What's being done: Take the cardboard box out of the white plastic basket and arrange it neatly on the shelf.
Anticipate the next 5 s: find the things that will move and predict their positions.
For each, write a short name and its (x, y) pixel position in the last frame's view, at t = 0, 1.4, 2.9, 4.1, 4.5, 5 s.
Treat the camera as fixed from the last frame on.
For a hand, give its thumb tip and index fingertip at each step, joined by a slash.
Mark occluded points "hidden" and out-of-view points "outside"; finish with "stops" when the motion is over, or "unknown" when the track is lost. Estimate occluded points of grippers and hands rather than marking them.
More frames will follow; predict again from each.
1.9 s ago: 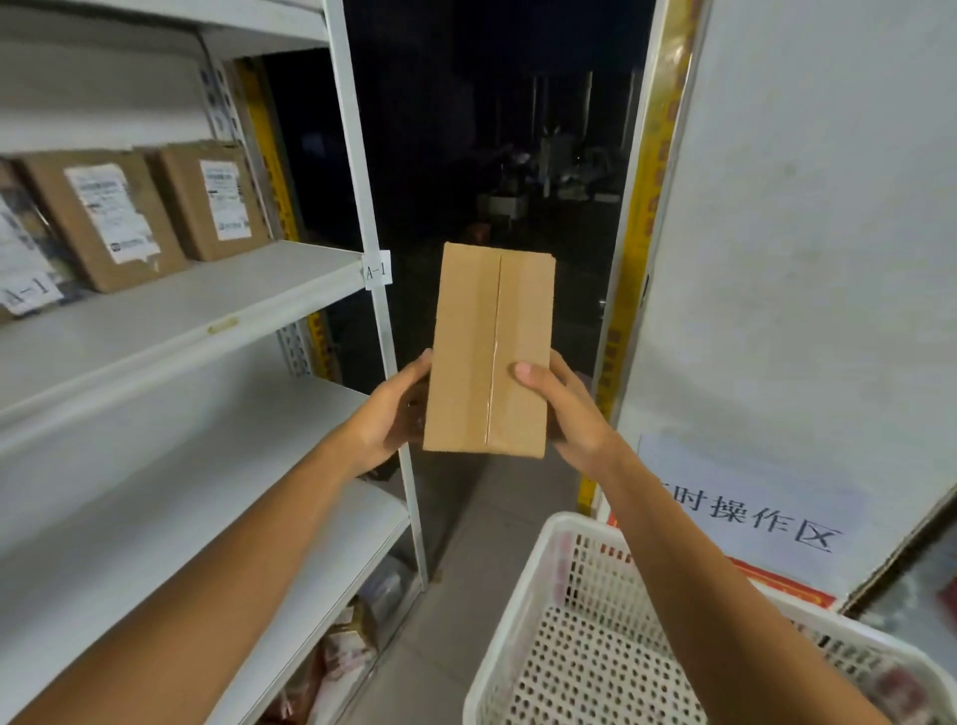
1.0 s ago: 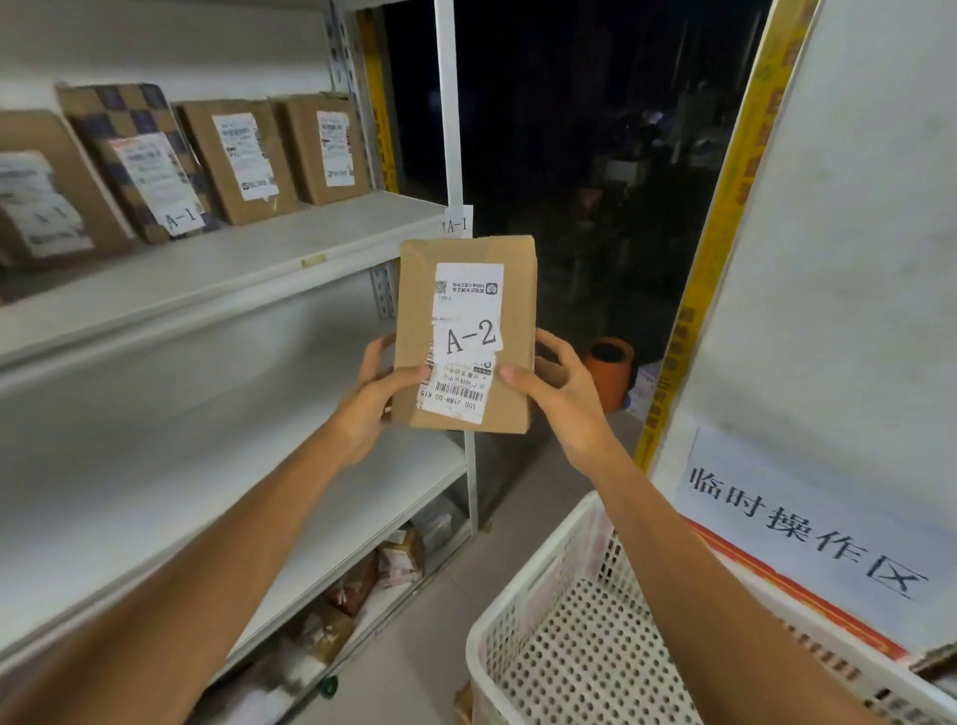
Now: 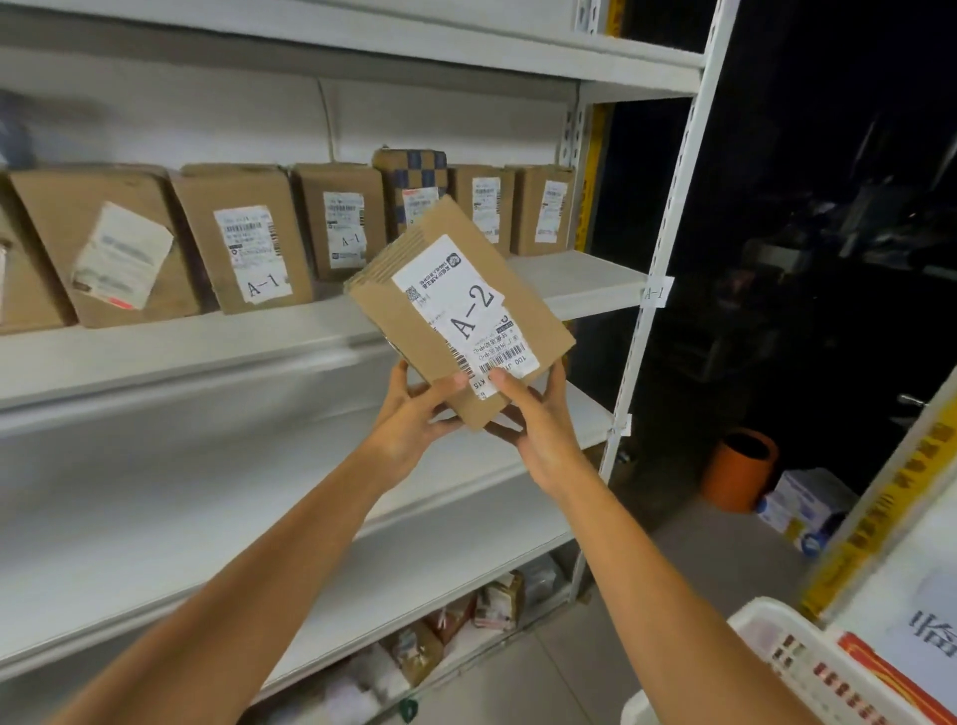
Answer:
cardboard box labeled A-2: (459, 311) (395, 242) (355, 230) (347, 227) stops
left hand: (465, 385)/(437, 350) (400, 303)/(364, 291) (353, 283)/(328, 214) (468, 238)/(464, 227) (500, 229)/(502, 206) (504, 200)/(505, 158)
right hand: (488, 373)/(530, 337) (415, 269)/(439, 253) (377, 248)/(396, 233) (498, 222)/(503, 207) (537, 228)/(547, 215) (544, 207)/(557, 208)

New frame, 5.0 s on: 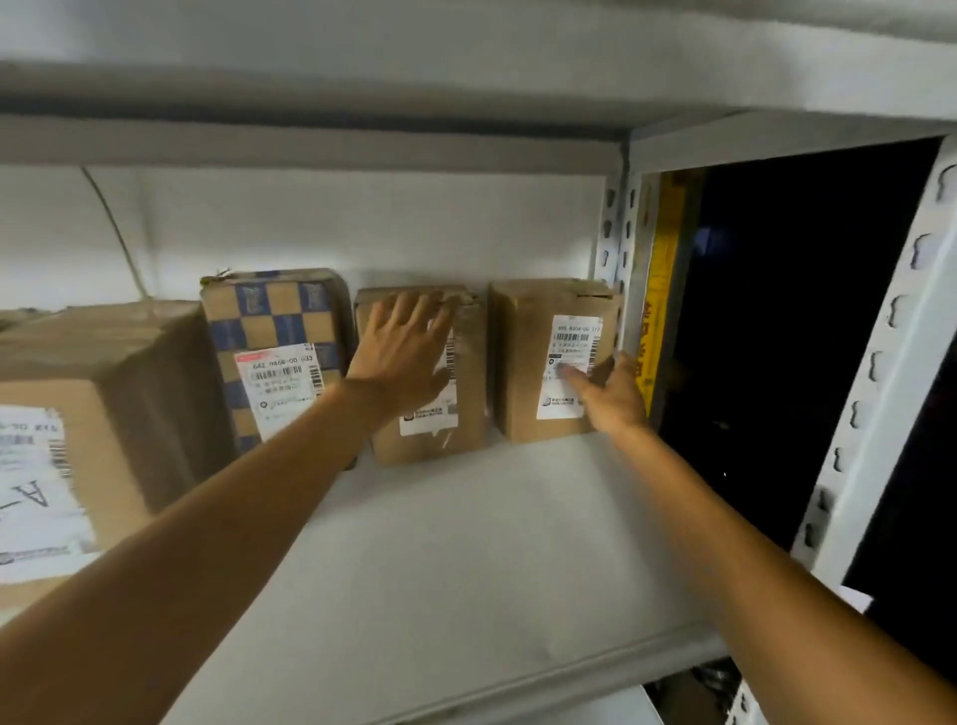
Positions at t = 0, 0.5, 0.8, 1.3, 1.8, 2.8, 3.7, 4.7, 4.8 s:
cardboard box labeled A-2: (67, 448) (67, 448) (67, 448) (67, 448) (67, 448) (67, 448) (37, 466) (49, 486) (49, 486)
small cardboard box with white shipping label: (558, 359) (557, 361) (526, 364) (505, 365) (482, 368) stops
left hand: (453, 364)/(458, 286) (447, 370)/(453, 293) (415, 365)/(431, 297) (393, 368)/(408, 296) (374, 375)/(387, 294) (160, 612)/(206, 509) outside outside outside
right hand: (553, 366)/(586, 360) (529, 378)/(593, 355) (505, 391)/(566, 363) (485, 392)/(538, 367) (459, 395)/(521, 368) (213, 535)/(269, 466) outside/(85, 467) outside outside

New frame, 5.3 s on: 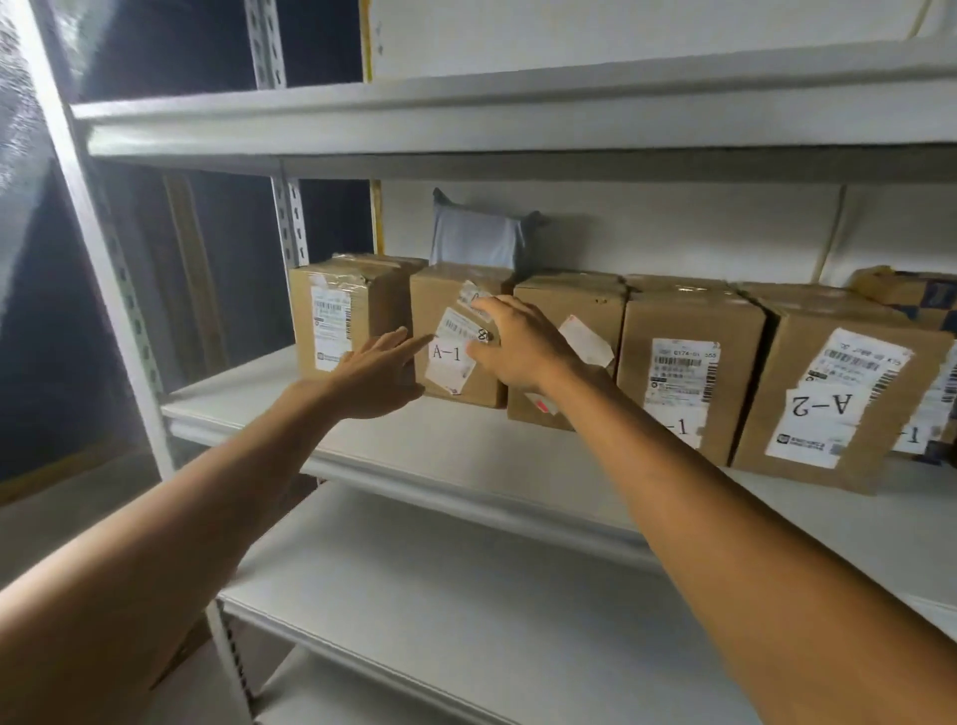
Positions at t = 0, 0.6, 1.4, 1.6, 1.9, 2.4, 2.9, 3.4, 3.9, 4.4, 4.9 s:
taped cardboard box with white shipping label: (341, 318) (341, 318) (335, 323) (352, 323) (371, 328) (369, 328) (364, 328) (368, 331) stops
cardboard box labeled A-1: (386, 266) (386, 266) (386, 266) (386, 266) (386, 266) (364, 305) (381, 308) (403, 269) (416, 265) stops
left hand: (426, 381)/(433, 327) (315, 321)/(317, 265) (322, 322)/(307, 299) (337, 327)/(324, 303) (351, 329)/(344, 305) (325, 309)/(324, 289) (337, 315)/(333, 279) (341, 314)/(368, 300) (342, 324)/(358, 292) (346, 322)/(357, 292) (355, 324)/(361, 298)
right hand: (469, 341)/(473, 295) (367, 293)/(370, 250) (357, 273)/(395, 256) (363, 283)/(397, 265) (387, 295)/(409, 278) (358, 289)/(385, 264) (326, 298)/(350, 262) (326, 300)/(349, 262) (341, 301)/(369, 266) (392, 292)/(422, 266) (405, 305)/(437, 267)

